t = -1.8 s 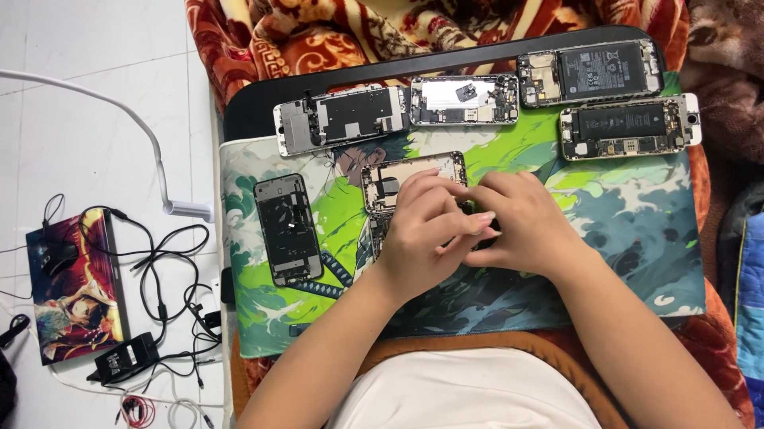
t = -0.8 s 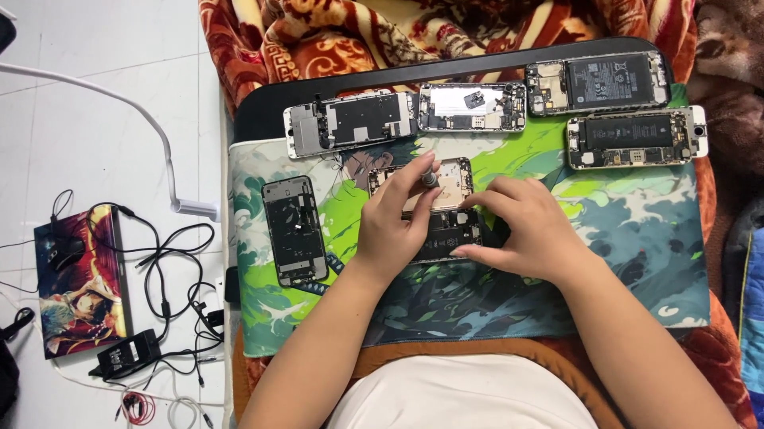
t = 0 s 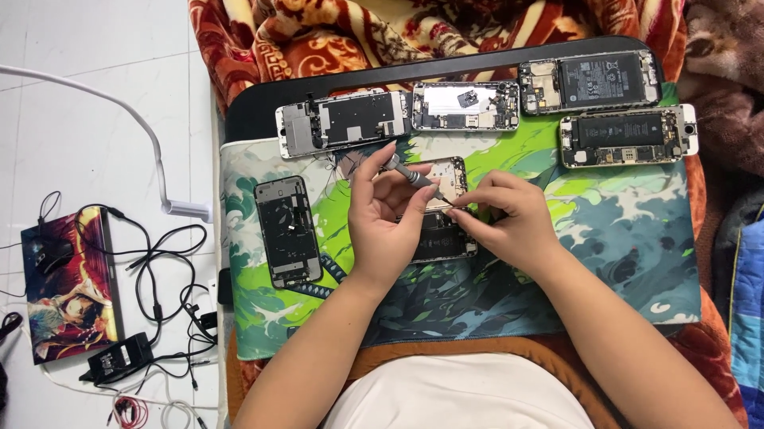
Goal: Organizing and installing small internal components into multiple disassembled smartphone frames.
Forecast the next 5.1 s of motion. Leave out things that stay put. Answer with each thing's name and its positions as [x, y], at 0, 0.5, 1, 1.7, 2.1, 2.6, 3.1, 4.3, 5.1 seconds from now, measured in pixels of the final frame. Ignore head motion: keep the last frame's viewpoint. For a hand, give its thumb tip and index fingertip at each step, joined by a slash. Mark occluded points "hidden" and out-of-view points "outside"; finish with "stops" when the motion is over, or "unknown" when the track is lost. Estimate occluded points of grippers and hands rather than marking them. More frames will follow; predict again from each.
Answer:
small gray precision screwdriver: [413, 176] [415, 178] [419, 182] [419, 181] [413, 179] [413, 184] [456, 231] hidden hidden
left hand: [433, 191]/[394, 146] [436, 194]/[398, 148] [438, 198]/[405, 155] [440, 197]/[407, 153] [434, 194]/[397, 150] [433, 199]/[400, 155] [461, 240]/[461, 204] [496, 265]/[499, 250] [493, 265]/[495, 263]
right hand: [455, 209]/[455, 203] [458, 209]/[456, 205] [458, 209]/[458, 205] [457, 212]/[456, 202] [459, 212]/[458, 207] [456, 251]/[461, 207] [456, 255]/[452, 202] [463, 250]/[458, 202] [469, 249]/[465, 211]

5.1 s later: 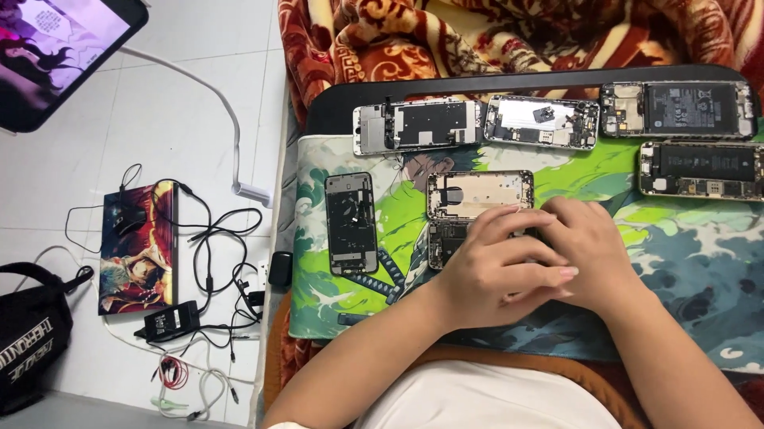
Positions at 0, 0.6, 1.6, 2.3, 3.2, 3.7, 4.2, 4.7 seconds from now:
small gray precision screwdriver: hidden [500, 208] [491, 184] [489, 186] [527, 223] [534, 225] hidden hidden
left hand: [561, 281]/[566, 279] [505, 217]/[505, 181] [509, 200]/[478, 153] [508, 204]/[474, 157] [536, 235]/[539, 199] [537, 234]/[547, 201] [570, 235]/[582, 226] [561, 230]/[576, 225]
right hand: [528, 263]/[530, 224] [506, 272]/[518, 215] [528, 218]/[527, 217] [529, 219]/[529, 215] [526, 273]/[544, 229] [524, 275]/[542, 231] [528, 269]/[547, 230] [532, 265]/[549, 226]

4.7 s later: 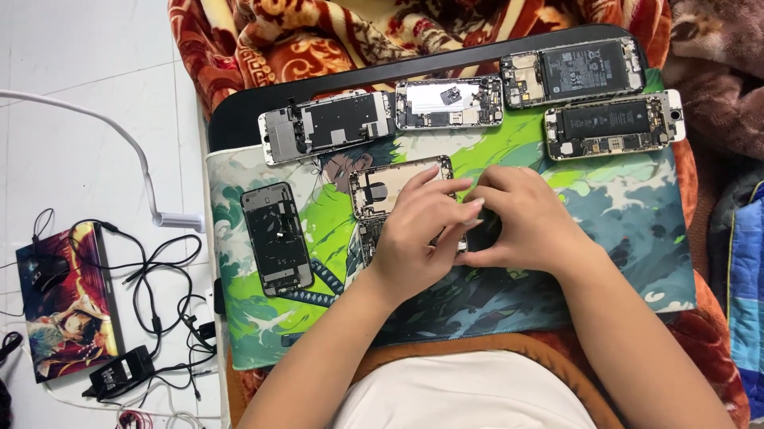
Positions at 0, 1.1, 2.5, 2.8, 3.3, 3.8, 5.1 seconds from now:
small gray precision screwdriver: hidden [382, 167] [402, 183] [400, 179] [416, 179] [407, 178] [416, 190]
left hand: [474, 213]/[483, 206] [394, 178]/[367, 136] [412, 192]/[394, 152] [409, 189]/[394, 150] [423, 188]/[412, 150] [423, 190]/[396, 150] [423, 198]/[408, 162]
right hand: [464, 248]/[472, 207] [448, 258]/[466, 213] [433, 200]/[433, 195] [447, 195]/[445, 189] [458, 186]/[455, 183] [441, 201]/[438, 197] [438, 206]/[438, 198]

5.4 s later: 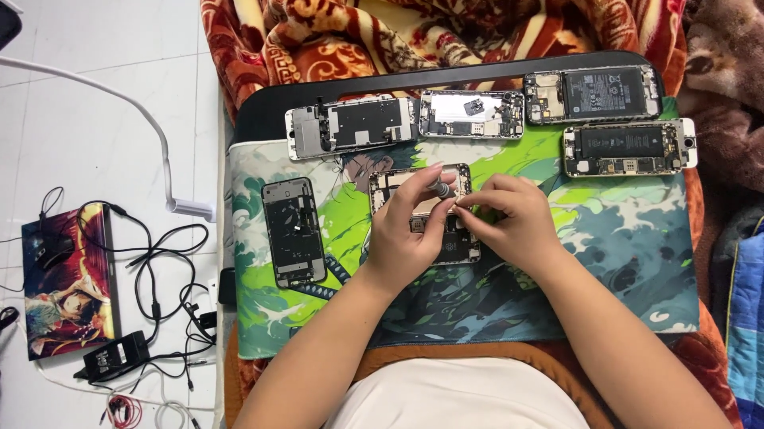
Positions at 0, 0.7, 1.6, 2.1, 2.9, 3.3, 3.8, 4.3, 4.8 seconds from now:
small gray precision screwdriver: [442, 189] [404, 203] [421, 214] hidden hidden [421, 213] [422, 205] [422, 198] [433, 198]
left hand: [449, 199]/[438, 163] [412, 210]/[397, 178] [439, 215]/[435, 194] [446, 210]/[441, 206] [445, 219]/[438, 207] [434, 219]/[434, 188] [427, 209]/[438, 201] [431, 206]/[416, 173] [440, 209]/[424, 178]
right hand: [462, 208]/[461, 203] [457, 263]/[459, 209] [457, 266]/[459, 211] [456, 267]/[460, 210] [459, 265]/[459, 207] [463, 264]/[468, 205] [463, 261]/[468, 206] [464, 263]/[468, 205] [464, 224]/[468, 206]

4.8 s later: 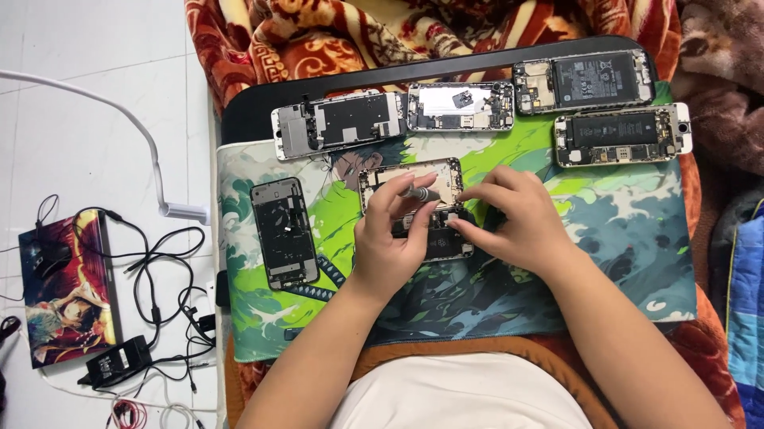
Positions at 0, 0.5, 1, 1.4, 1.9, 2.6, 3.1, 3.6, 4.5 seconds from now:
small gray precision screwdriver: [423, 194] [427, 195] [427, 195] [425, 195] [424, 195] [424, 195] [424, 195] [426, 196] [458, 227]
left hand: [431, 205]/[412, 175] [436, 206]/[414, 174] [435, 206]/[412, 172] [435, 206]/[412, 173] [434, 207]/[411, 174] [434, 206]/[408, 174] [435, 207]/[410, 175] [436, 207]/[413, 174] [468, 234]/[471, 208]
right hand: [457, 220]/[460, 202] [457, 209]/[456, 207] [458, 208]/[457, 207] [455, 211]/[456, 206] [457, 209]/[457, 207] [456, 210]/[456, 207] [458, 208]/[457, 206] [456, 209]/[456, 205] [467, 259]/[478, 223]

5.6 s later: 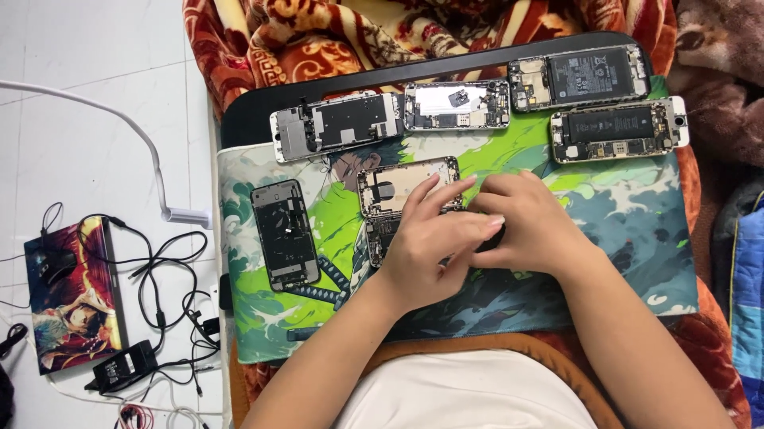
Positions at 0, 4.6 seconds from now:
left hand: [480, 234]/[500, 228] outside
right hand: [464, 252]/[478, 221] [720, 404]/[724, 400]

